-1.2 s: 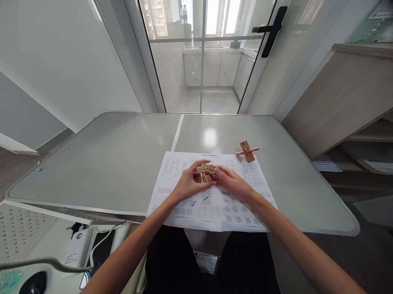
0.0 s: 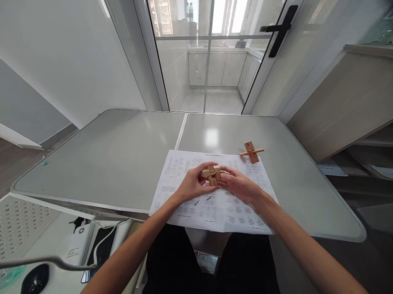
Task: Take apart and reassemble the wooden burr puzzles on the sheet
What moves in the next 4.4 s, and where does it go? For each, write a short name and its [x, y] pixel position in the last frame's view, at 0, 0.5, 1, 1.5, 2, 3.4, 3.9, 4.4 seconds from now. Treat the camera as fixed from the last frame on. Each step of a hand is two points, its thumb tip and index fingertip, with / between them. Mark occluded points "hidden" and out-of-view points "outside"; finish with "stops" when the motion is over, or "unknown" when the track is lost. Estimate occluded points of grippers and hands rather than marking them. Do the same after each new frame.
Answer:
light wooden interlocking burr puzzle: [212, 175] [212, 175] [212, 172] [211, 177] [214, 176] [216, 172] [239, 160] [239, 160]
left hand: [221, 188]/[219, 166] [221, 188]/[220, 167] [217, 176]/[217, 164] [211, 169]/[218, 169] [222, 190]/[221, 166] [221, 184]/[216, 161] [214, 173]/[212, 166] [205, 177]/[206, 174]
right hand: [220, 175]/[213, 169] [220, 176]/[215, 167] [219, 173]/[213, 169] [216, 178]/[212, 171] [216, 178]/[211, 172] [223, 165]/[224, 179] [237, 158]/[238, 164] [239, 158]/[237, 166]

